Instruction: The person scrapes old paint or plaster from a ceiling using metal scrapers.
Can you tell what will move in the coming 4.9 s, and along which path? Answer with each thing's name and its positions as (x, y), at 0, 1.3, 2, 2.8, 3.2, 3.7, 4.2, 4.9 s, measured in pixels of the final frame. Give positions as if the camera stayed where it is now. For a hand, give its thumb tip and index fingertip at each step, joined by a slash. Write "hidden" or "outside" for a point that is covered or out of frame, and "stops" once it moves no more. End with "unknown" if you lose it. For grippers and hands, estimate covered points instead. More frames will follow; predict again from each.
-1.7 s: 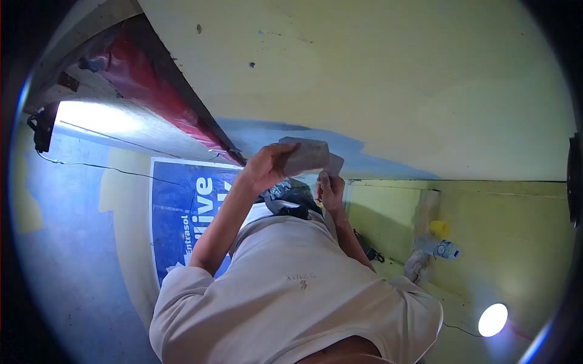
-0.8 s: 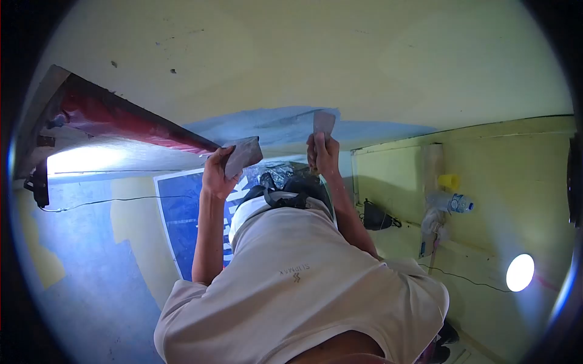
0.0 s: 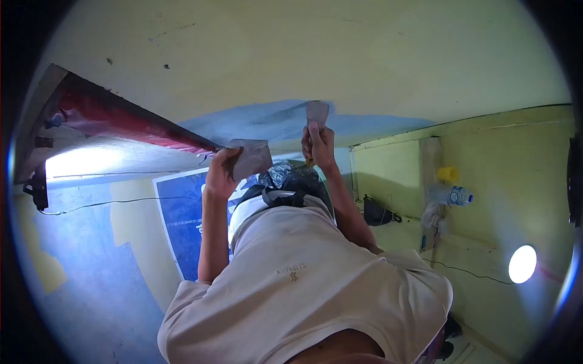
wide grey flat scraper: (251, 157) (253, 154) (255, 154) (252, 158) (254, 160) (256, 165) (255, 166) (261, 165)
metal putty knife with yellow handle: (316, 122) (318, 122) (325, 121) (332, 120) (333, 123) (334, 123) (333, 121) (330, 123)
left hand: (233, 151)/(244, 148) (237, 146)/(247, 145) (239, 144)/(252, 142) (238, 147)/(251, 144) (239, 149)/(251, 147) (244, 151)/(252, 154) (243, 151)/(251, 154) (248, 150)/(257, 154)
right hand: (314, 122)/(306, 139) (316, 122)/(309, 139) (322, 121)/(317, 139) (328, 118)/(323, 136) (329, 119)/(325, 136) (333, 121)/(325, 138) (329, 118)/(324, 136) (326, 120)/(321, 137)

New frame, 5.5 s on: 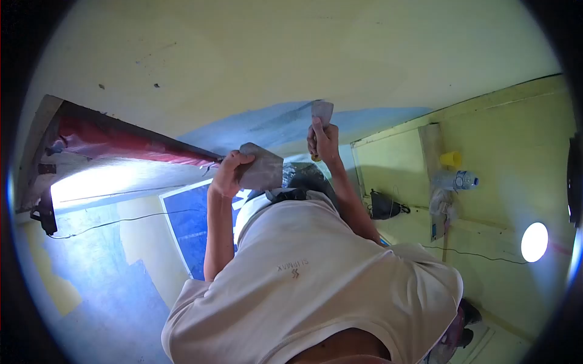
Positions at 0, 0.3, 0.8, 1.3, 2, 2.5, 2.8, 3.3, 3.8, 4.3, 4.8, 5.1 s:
wide grey flat scraper: (262, 167) (262, 167) (261, 169) (259, 166) (268, 162) (266, 160) (269, 163) (271, 167) (264, 169) (255, 161) (242, 154) (232, 164)
metal putty knife with yellow handle: (321, 120) (319, 122) (318, 120) (319, 121) (312, 118) (319, 118) (318, 119) (314, 118) (307, 120) (305, 121) (285, 127) (271, 128)
left hand: (249, 156)/(257, 158) (248, 155)/(255, 159) (248, 157)/(257, 159) (246, 157)/(253, 158) (260, 163)/(257, 166) (260, 159)/(258, 164) (263, 160)/(261, 167) (266, 166)/(261, 173) (259, 167)/(258, 172) (247, 155)/(248, 166) (228, 148)/(235, 148) (219, 162)/(222, 161)
right hand: (316, 119)/(314, 137) (315, 120)/(312, 139) (313, 119)/(311, 139) (315, 119)/(312, 138) (305, 118)/(305, 137) (313, 119)/(313, 138) (313, 119)/(312, 138) (307, 119)/(310, 139) (300, 121)/(305, 142) (298, 124)/(304, 144) (283, 135)/(287, 147) (267, 133)/(270, 148)

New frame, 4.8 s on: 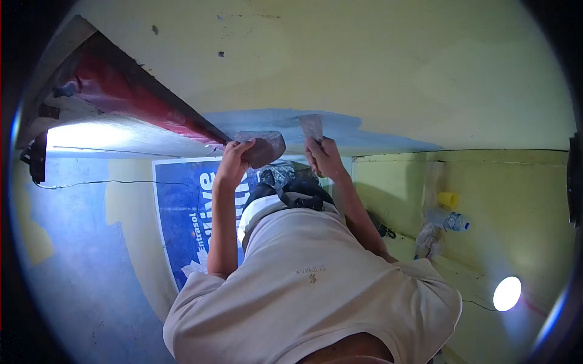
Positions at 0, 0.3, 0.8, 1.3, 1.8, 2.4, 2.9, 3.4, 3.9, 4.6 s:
wide grey flat scraper: (262, 148) (249, 156) stops
metal putty knife with yellow handle: (312, 134) (301, 131) (301, 130) (298, 131) (297, 132) (301, 131) stops
left hand: (251, 139)/(257, 141) (236, 150)/(239, 150) (239, 146)/(243, 146) (239, 144)/(244, 145) (238, 144)/(243, 143) (238, 143)/(245, 144) (238, 142)/(244, 144) (238, 142)/(243, 143) (240, 143)/(241, 145) (243, 147)/(245, 148)
right hand: (308, 141)/(309, 153) (296, 136)/(293, 151) (298, 133)/(294, 150) (294, 133)/(289, 151) (291, 137)/(288, 154) (295, 135)/(289, 151) (295, 135)/(290, 151) (297, 134)/(293, 150) stops

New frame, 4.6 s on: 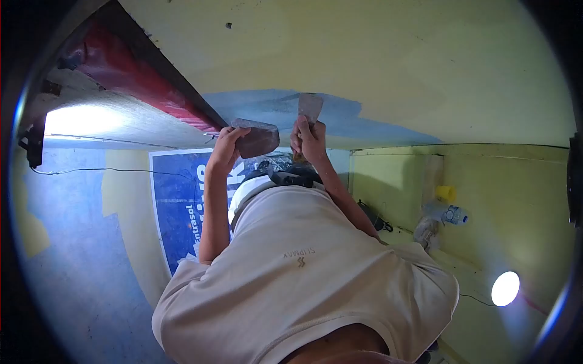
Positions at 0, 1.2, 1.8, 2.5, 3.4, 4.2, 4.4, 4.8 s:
wide grey flat scraper: (257, 137) (265, 139) (275, 111) (292, 151) (280, 150) stops
metal putty knife with yellow handle: (308, 114) (305, 112) (343, 150) (351, 130) stops
left hand: (247, 130)/(248, 132) (254, 128)/(258, 128) (265, 98)/(272, 97) (290, 139)/(291, 137) (278, 138)/(279, 138) stops
right hand: (302, 118)/(299, 136) (298, 117)/(297, 138) (347, 154)/(337, 163) (351, 130)/(342, 143) (353, 128)/(343, 138) stops

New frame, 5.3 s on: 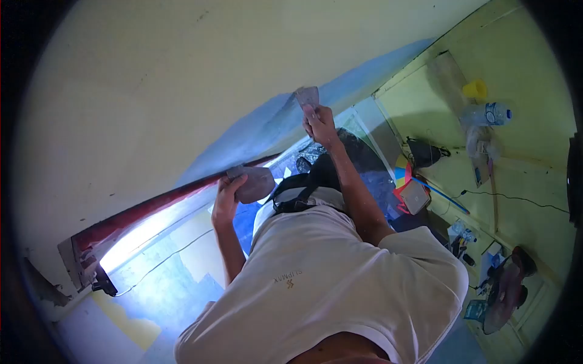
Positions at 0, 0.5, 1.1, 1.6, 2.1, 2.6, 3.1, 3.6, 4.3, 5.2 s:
wide grey flat scraper: (253, 183) (255, 182) (253, 182) (253, 183) (250, 184) (251, 183) (250, 184) (253, 186) (259, 188) (275, 173)
left hand: (243, 177)/(246, 170) (245, 176)/(249, 173) (243, 174)/(247, 170) (242, 174)/(246, 170) (239, 178)/(243, 174) (240, 178)/(244, 174) (238, 178)/(243, 176) (241, 182)/(244, 179) (248, 184)/(252, 181) (266, 171)/(269, 169)

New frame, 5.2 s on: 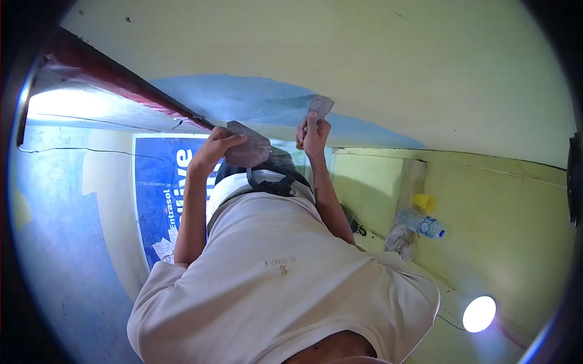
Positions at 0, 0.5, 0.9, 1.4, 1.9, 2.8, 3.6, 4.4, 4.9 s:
wide grey flat scraper: (249, 146) (257, 146) (253, 145) (254, 145) (247, 144) (186, 105) (200, 139) (214, 132) (238, 120)
metal putty knife with yellow handle: (317, 113) (316, 112) (320, 113) (319, 114) (320, 112) (307, 122) (259, 103) (273, 118) (314, 125)
left hand: (244, 137)/(245, 138) (249, 137)/(252, 136) (249, 135)/(249, 137) (249, 137)/(250, 138) (242, 135)/(243, 134) (167, 100)/(175, 98) (189, 127)/(193, 129) (207, 119)/(211, 120) (233, 112)/(237, 105)
right hand: (313, 112)/(304, 128) (313, 115)/(304, 131) (317, 113)/(307, 130) (316, 115)/(306, 132) (316, 111)/(306, 130) (299, 125)/(297, 136) (253, 108)/(248, 115) (270, 123)/(265, 132) (313, 125)/(303, 136)

